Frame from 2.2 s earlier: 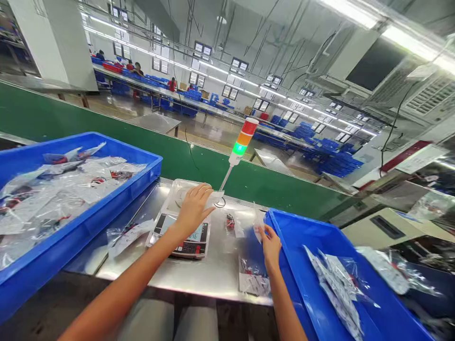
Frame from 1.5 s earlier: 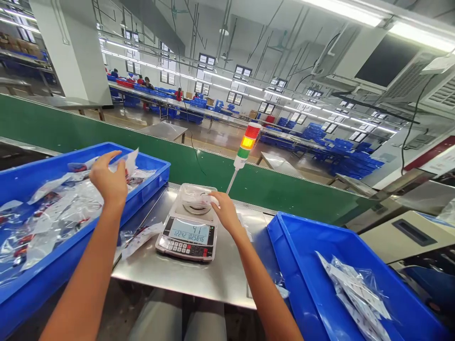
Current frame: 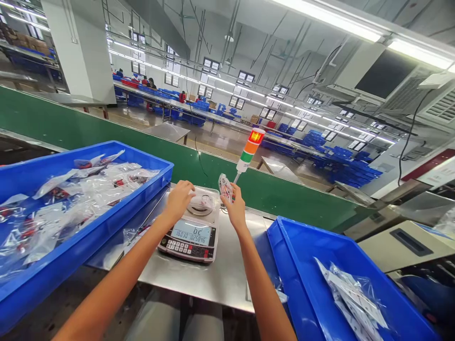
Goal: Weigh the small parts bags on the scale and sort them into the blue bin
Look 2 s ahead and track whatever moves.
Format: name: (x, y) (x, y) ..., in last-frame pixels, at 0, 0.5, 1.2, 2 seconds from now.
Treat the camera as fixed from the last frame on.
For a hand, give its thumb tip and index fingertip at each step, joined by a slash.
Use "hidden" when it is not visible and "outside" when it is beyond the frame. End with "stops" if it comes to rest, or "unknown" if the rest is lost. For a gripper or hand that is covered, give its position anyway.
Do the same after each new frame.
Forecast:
clear parts bag with white label: (201, 202) (154, 168) hidden hidden
clear parts bag with white label: (226, 188) (203, 200) (204, 200) (202, 182)
clear parts bag with white label: (257, 285) (257, 285) (261, 285) (228, 210)
left hand: (192, 194)/(195, 194) (141, 168)/(141, 168) (196, 197)/(200, 197) (190, 173)/(191, 173)
right hand: (222, 196)/(229, 184) (211, 203)/(208, 189) (260, 300)/(255, 280) (231, 221)/(226, 205)

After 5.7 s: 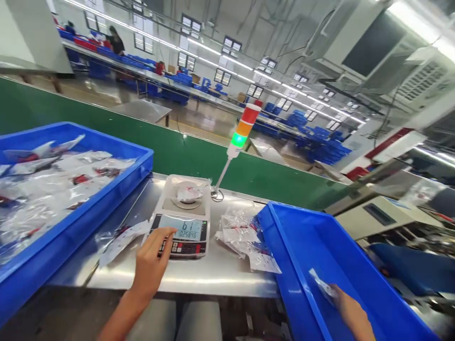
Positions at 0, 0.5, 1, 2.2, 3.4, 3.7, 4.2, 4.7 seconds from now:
clear parts bag with white label: (189, 193) (182, 193) (81, 163) hidden hidden hidden hidden hidden
clear parts bag with white label: (322, 285) (274, 197) (189, 194) (187, 194) hidden hidden hidden hidden
clear parts bag with white label: hidden hidden hidden (265, 219) (189, 196) (189, 196) (186, 199) (40, 148)
clear parts bag with white label: hidden hidden hidden hidden (240, 228) (241, 224) (246, 209) (186, 196)
left hand: (170, 236)/(176, 232) (205, 188)/(208, 188) (88, 161)/(73, 151) (172, 199)/(177, 197) (170, 203)/(173, 204) (172, 201)/(175, 203) (176, 192)/(177, 193) (75, 158)/(63, 150)
right hand: (334, 292)/(321, 287) (285, 213)/(274, 200) (212, 195)/(201, 186) (257, 225)/(258, 219) (237, 236)/(237, 229) (246, 226)/(244, 225) (252, 202)/(249, 201) (208, 207)/(204, 200)

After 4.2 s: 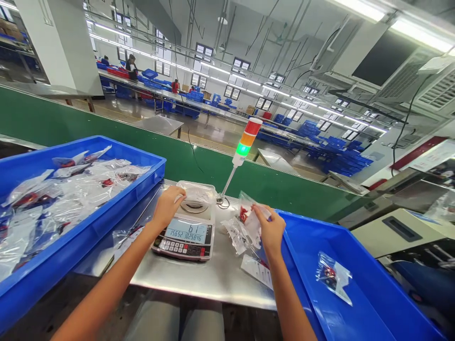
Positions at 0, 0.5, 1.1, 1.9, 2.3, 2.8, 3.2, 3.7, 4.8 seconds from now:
clear parts bag with white label: (193, 201) (87, 155) hidden hidden hidden hidden hidden hidden hidden
clear parts bag with white label: (249, 213) (193, 199) (197, 198) (139, 167) (110, 191) (110, 191) (110, 191) hidden hidden
clear parts bag with white label: hidden hidden (241, 225) (196, 198) (194, 199) (196, 199) (189, 197) (134, 156) hidden
clear parts bag with white label: (257, 270) (257, 270) (257, 270) (257, 270) (250, 270) (237, 277) (237, 256) (194, 200) (200, 197)
left hand: (184, 195)/(185, 196) (108, 162)/(100, 157) (189, 201)/(190, 202) (128, 166)/(124, 161) (151, 186)/(149, 177) (192, 205)/(194, 200) (205, 203)/(208, 205) (118, 149)/(119, 150) (200, 207)/(205, 205)
right hand: (254, 205)/(252, 205) (213, 210)/(209, 203) (239, 238)/(237, 224) (209, 201)/(202, 190) (244, 264)/(248, 254) (234, 312)/(223, 285) (242, 263)/(240, 254) (215, 209)/(211, 196) (263, 246)/(264, 241)

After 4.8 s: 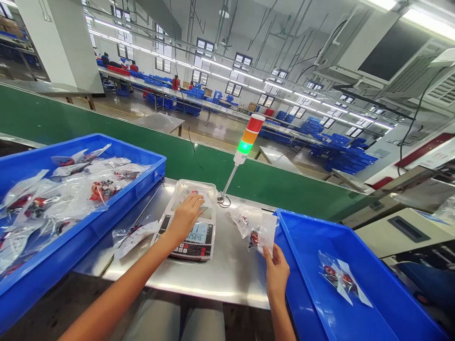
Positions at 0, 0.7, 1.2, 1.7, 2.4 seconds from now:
clear parts bag with white label: (263, 233) (195, 197) (195, 197) (201, 197) (117, 162)
clear parts bag with white label: (240, 223) (244, 228) (246, 232) (257, 242) (199, 197)
left hand: (201, 207)/(206, 205) (86, 167)/(55, 154) (177, 192)/(180, 184) (199, 201)/(203, 197) (107, 162)/(99, 155)
right hand: (265, 246)/(266, 241) (222, 202)/(217, 196) (245, 238)/(244, 232) (256, 249)/(261, 248) (216, 203)/(213, 196)

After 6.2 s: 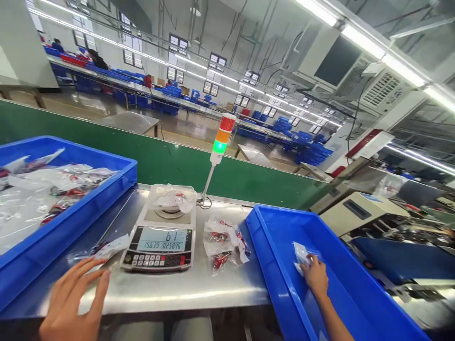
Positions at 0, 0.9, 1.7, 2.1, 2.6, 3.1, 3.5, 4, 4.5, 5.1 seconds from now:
clear parts bag with white label: (174, 201) (80, 166) hidden hidden hidden hidden hidden hidden hidden hidden
clear parts bag with white label: (302, 256) (182, 196) (175, 199) (182, 199) (185, 198) (126, 160) hidden hidden hidden hidden
clear parts bag with white label: hidden hidden hidden (254, 295) (249, 294) (181, 204) (174, 204) (173, 204) (179, 200) (85, 175)
clear parts bag with white label: (222, 259) (222, 259) (222, 259) (222, 259) (222, 259) (222, 259) (216, 261) (226, 254) (224, 239) (172, 201)
left hand: (111, 272)/(119, 261) (58, 152)/(55, 153) (173, 195)/(177, 195) (176, 188)/(181, 188) (185, 192)/(186, 193) (117, 147)/(118, 154) (114, 183)/(111, 180) (174, 201)/(178, 199) (174, 193)/(178, 194) (85, 185)/(81, 174)
right hand: (305, 262)/(307, 258) (197, 199)/(190, 189) unknown

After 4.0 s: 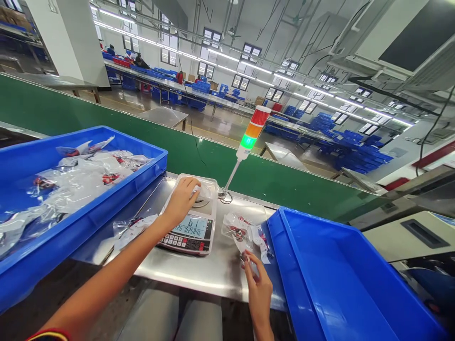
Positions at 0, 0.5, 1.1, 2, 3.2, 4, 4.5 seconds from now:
clear parts bag with white label: (197, 192) (202, 190) (129, 159) hidden hidden hidden hidden
clear parts bag with white label: (243, 249) (243, 234) (195, 190) (196, 192) hidden hidden hidden
clear parts bag with white label: (235, 227) (233, 227) (230, 226) (266, 235) (193, 195) (200, 194) (100, 135)
clear parts bag with white label: hidden hidden (261, 243) (261, 243) (250, 231) (231, 185) (195, 189)
left hand: (199, 190)/(201, 189) (198, 183)/(201, 184) (129, 167)/(126, 158) (194, 198)/(199, 194) (147, 173)/(152, 168) (199, 192)/(201, 195) (114, 133)/(106, 131)
right hand: (247, 261)/(245, 256) (255, 243)/(251, 239) (226, 219)/(227, 211) (272, 234)/(265, 227) (257, 249)/(256, 234) (239, 197)/(238, 188) (227, 208)/(226, 199)

